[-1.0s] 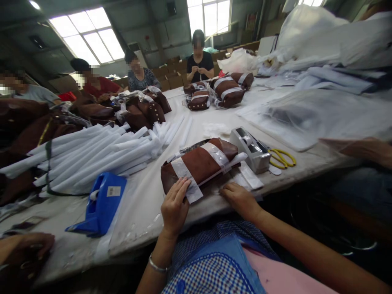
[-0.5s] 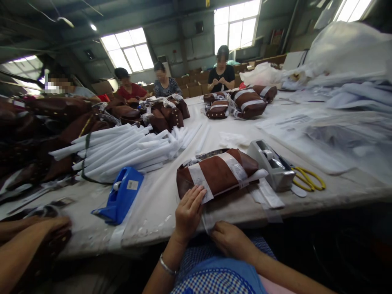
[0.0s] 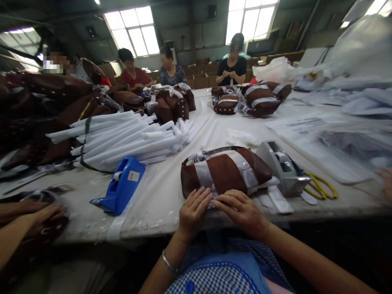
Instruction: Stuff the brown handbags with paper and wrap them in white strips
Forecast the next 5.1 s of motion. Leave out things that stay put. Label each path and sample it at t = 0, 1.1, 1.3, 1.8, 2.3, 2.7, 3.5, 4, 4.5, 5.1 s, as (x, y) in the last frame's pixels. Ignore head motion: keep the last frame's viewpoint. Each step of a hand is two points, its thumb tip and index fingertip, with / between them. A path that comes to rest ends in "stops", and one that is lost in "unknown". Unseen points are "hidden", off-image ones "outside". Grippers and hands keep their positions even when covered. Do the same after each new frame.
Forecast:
white wrapping strip: (208, 188) (212, 203) (212, 203) (213, 200) (210, 189) (206, 181) stops
left hand: (206, 203)/(213, 195) (205, 199)/(212, 189) (205, 199)/(212, 189) (203, 203)/(212, 194) (205, 206)/(210, 202) (203, 205)/(208, 199) (203, 205)/(214, 196) (201, 202)/(210, 187) stops
right hand: (226, 208)/(214, 204) (223, 233)/(214, 229) (225, 241)/(216, 235) (226, 221)/(215, 217) (222, 200)/(209, 197) (213, 185)/(206, 184) (202, 171)/(206, 166) (293, 161)/(295, 160) (306, 160)/(305, 161) (311, 191)/(311, 192)

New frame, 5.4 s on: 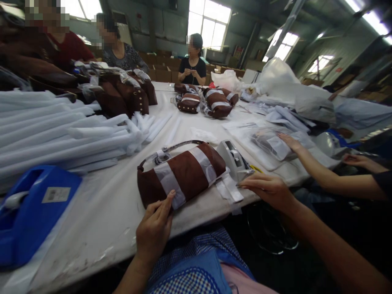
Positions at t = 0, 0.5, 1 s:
piece of clear tape: (238, 185) (168, 190) (167, 181)
right hand: (247, 189)/(240, 187) (171, 190)/(175, 187) (165, 182)/(165, 173)

